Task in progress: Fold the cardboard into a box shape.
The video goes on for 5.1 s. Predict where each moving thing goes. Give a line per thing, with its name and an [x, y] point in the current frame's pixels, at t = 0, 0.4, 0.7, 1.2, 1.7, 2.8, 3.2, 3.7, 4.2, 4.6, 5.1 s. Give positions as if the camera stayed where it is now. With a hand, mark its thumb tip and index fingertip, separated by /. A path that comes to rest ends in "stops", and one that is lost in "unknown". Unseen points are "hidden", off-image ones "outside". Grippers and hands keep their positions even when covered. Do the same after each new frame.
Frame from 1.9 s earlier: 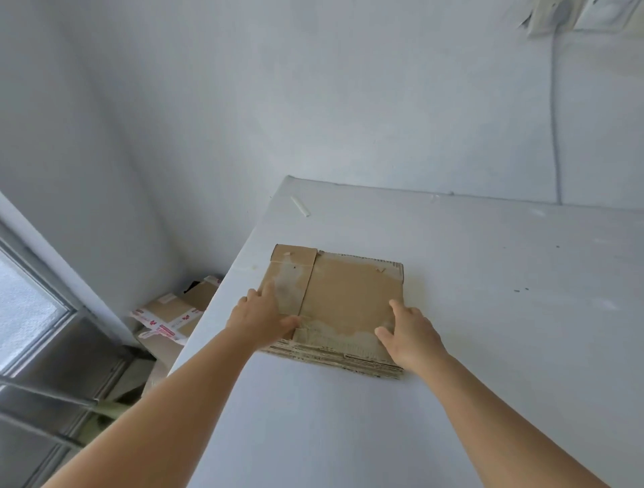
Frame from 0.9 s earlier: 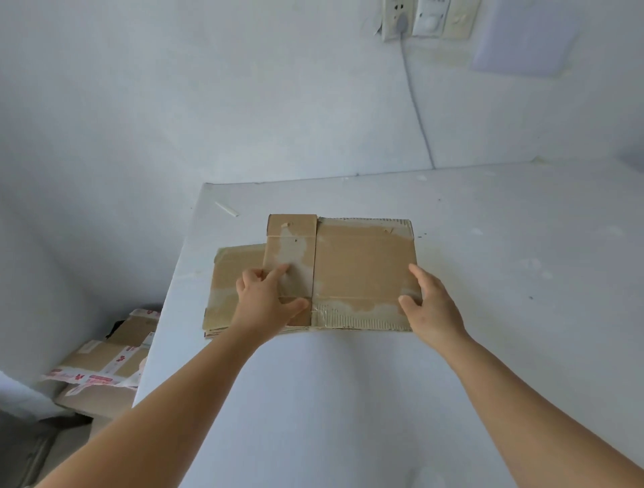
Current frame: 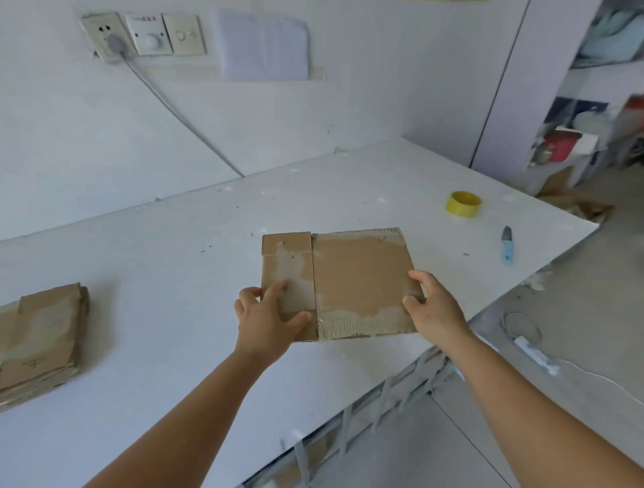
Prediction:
brown cardboard box: [339, 285] [406, 260] [421, 235] [420, 215] [430, 194] [468, 175] [465, 175] [464, 176] [461, 178] stops
left hand: [307, 307]/[284, 276] [378, 276]/[356, 250] [400, 248]/[378, 229] [400, 224]/[377, 214] [411, 197]/[385, 204] [440, 186]/[438, 161] [441, 179]/[441, 180] [442, 177]/[438, 177] [440, 175]/[434, 171] [434, 179]/[429, 167] [438, 179]/[416, 165]
right hand: [408, 293]/[410, 267] [470, 272]/[468, 251] [477, 242]/[475, 226] [466, 212]/[464, 204] [454, 183]/[449, 178] [474, 168]/[473, 152] [475, 166]/[478, 166] [478, 166]/[479, 170] [477, 171]/[478, 171] [477, 170]/[479, 169] [464, 174]/[462, 173]

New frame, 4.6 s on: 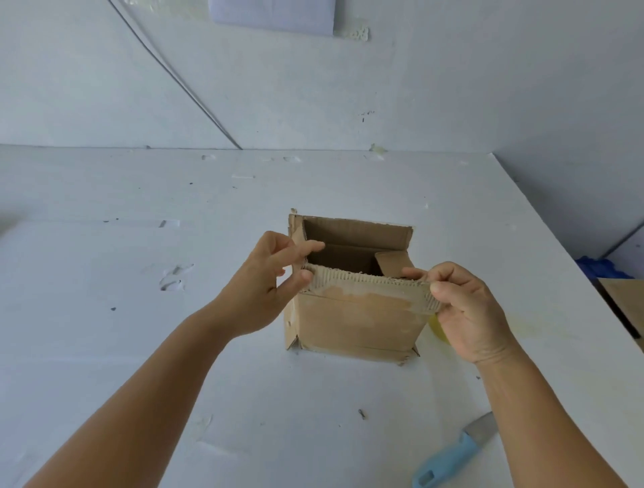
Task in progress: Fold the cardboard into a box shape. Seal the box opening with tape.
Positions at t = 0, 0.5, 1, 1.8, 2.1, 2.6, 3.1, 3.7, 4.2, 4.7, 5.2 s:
brown cardboard box: [355, 293] [353, 289] [351, 283] [347, 286] [349, 308] [346, 314] [345, 317] [332, 324] stops
yellow tape roll: [439, 328] [439, 328] [439, 328] [439, 328] [455, 317] [461, 319] [443, 263] [354, 253] [354, 250] [356, 267] [342, 272]
left hand: [309, 271]/[324, 244] [304, 276]/[303, 229] [315, 276]/[279, 204] [372, 284]/[368, 236] [372, 313]/[367, 263] [369, 329]/[364, 275] [367, 320]/[363, 276] [333, 289]/[340, 257] [323, 267]/[325, 268] [310, 270]/[319, 280] [278, 265]/[277, 269]
right hand: [426, 289]/[427, 290] [399, 285]/[387, 281] [396, 269]/[440, 218] [409, 262]/[402, 238] [460, 320]/[454, 285] [467, 341]/[440, 312] [444, 282]/[439, 251] [348, 279]/[352, 265] [339, 280]/[347, 268] [366, 264]/[383, 239] [354, 270]/[365, 248]

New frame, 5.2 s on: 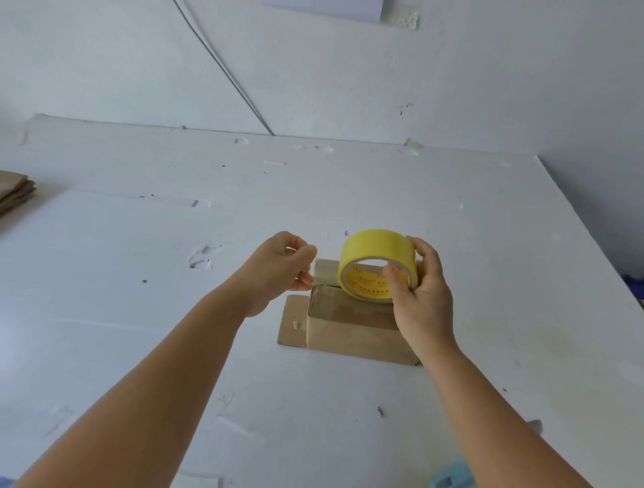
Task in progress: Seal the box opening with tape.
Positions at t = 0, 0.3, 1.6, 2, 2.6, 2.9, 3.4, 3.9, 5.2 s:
brown cardboard box: [357, 316] [357, 316] [356, 317] [360, 318] [375, 313] [376, 313] [375, 310] [370, 308] [379, 328]
yellow tape roll: [377, 266] [373, 264] [354, 266] [358, 267] [486, 306] [482, 317] [476, 323] [479, 316] [513, 323]
left hand: [310, 252]/[309, 256] [304, 266]/[298, 263] [341, 317]/[313, 270] [363, 326]/[343, 254] [360, 327]/[342, 251] [359, 326]/[342, 250] [415, 336]/[410, 263] [449, 340]/[447, 259] [444, 301]/[487, 288]
right hand: [387, 265]/[400, 243] [386, 258]/[395, 252] [370, 263]/[379, 252] [363, 272]/[376, 256] [447, 269]/[448, 279] [440, 286]/[441, 293] [436, 290]/[438, 299] [463, 285]/[455, 302] [492, 285]/[483, 292]

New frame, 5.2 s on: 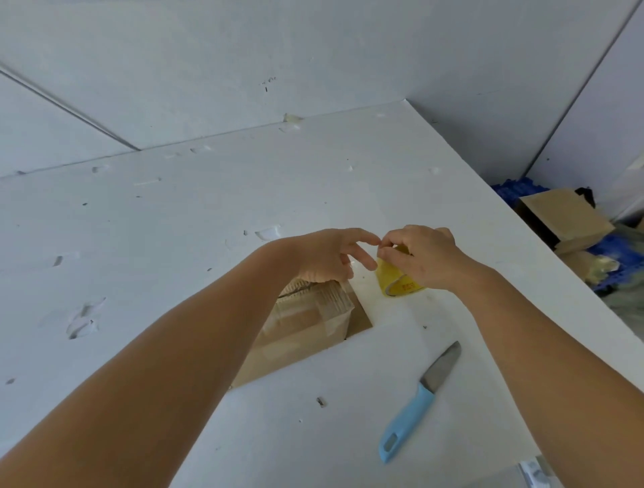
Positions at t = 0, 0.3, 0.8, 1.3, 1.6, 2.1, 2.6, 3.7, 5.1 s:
brown cardboard box: [292, 324] [295, 325] [293, 326] [299, 326] [296, 326] [294, 327] [296, 326] [295, 330] [276, 323]
yellow tape roll: [401, 274] [364, 270] [375, 274] [373, 273] [373, 272] [380, 271] [374, 275] [405, 272] [419, 276]
blue-handled knife: [421, 400] [421, 400] [421, 400] [416, 352] [382, 284] [367, 313] [378, 325] stops
left hand: [341, 274]/[377, 245] [337, 268]/[373, 239] [341, 272]/[375, 237] [346, 267]/[371, 235] [344, 269]/[371, 234] [344, 266]/[365, 218] [347, 267]/[366, 220] [341, 271]/[371, 213] [284, 325]/[265, 282]
right hand: [379, 242]/[377, 250] [393, 272]/[404, 248] [411, 366]/[436, 344] [393, 319]/[395, 314] [388, 283]/[396, 292] [374, 310]/[379, 322] [372, 281]/[390, 266] [386, 263]/[388, 266] [327, 284]/[324, 261]

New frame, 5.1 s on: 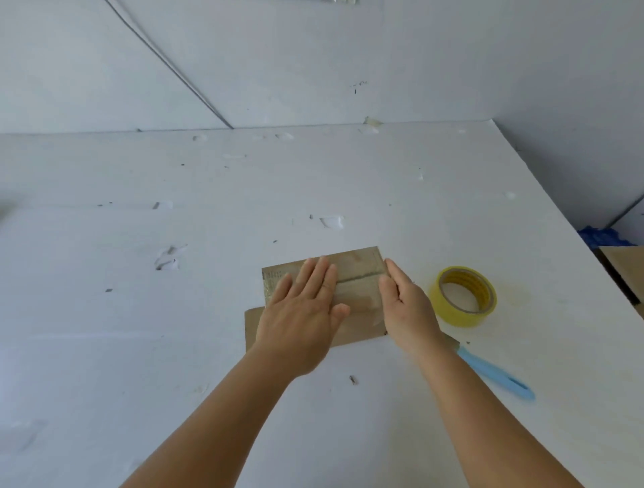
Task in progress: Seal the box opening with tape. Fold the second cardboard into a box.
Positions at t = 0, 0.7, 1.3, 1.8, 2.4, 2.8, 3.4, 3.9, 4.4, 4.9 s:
brown cardboard box: [327, 299] [325, 288] [353, 176] [371, 162] [372, 160] [366, 159] stops
left hand: [341, 296]/[331, 256] [297, 293]/[254, 249] [327, 207]/[323, 185] [338, 194]/[346, 180] [340, 190]/[344, 186] [344, 203]/[339, 190] [271, 269]/[258, 240] [46, 363]/[25, 324] outside outside
right hand: [384, 272]/[384, 253] [390, 253]/[372, 282] [368, 212]/[375, 181] [384, 195]/[393, 171] [385, 192]/[386, 181] [375, 207]/[394, 191] [288, 273]/[303, 236] [83, 354]/[109, 299] outside outside

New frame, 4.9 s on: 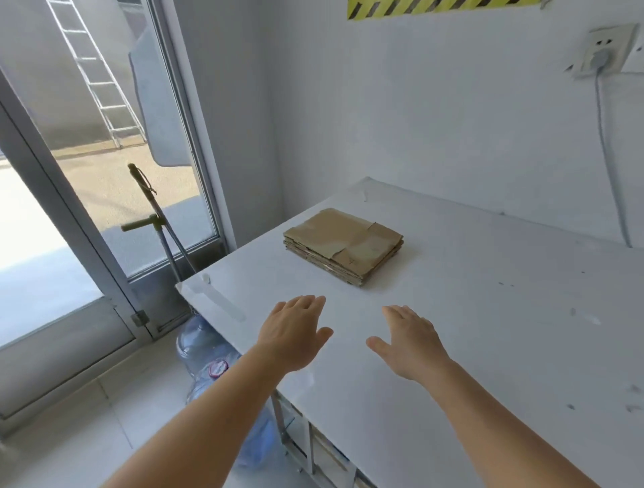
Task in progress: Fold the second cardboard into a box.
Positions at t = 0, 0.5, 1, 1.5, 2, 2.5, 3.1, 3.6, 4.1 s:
brown cardboard box: [343, 239] [343, 239] [343, 239] [346, 235] [412, 282] [606, 450] outside outside outside
left hand: [333, 320]/[326, 286] [315, 256]/[310, 239] [308, 236]/[308, 223] [312, 234]/[311, 220] [366, 281]/[367, 259] [520, 434]/[510, 378] outside outside outside
right hand: [369, 331]/[386, 300] [355, 268]/[373, 253] [346, 258]/[372, 249] [352, 256]/[383, 247] [424, 321]/[471, 312] outside outside outside outside

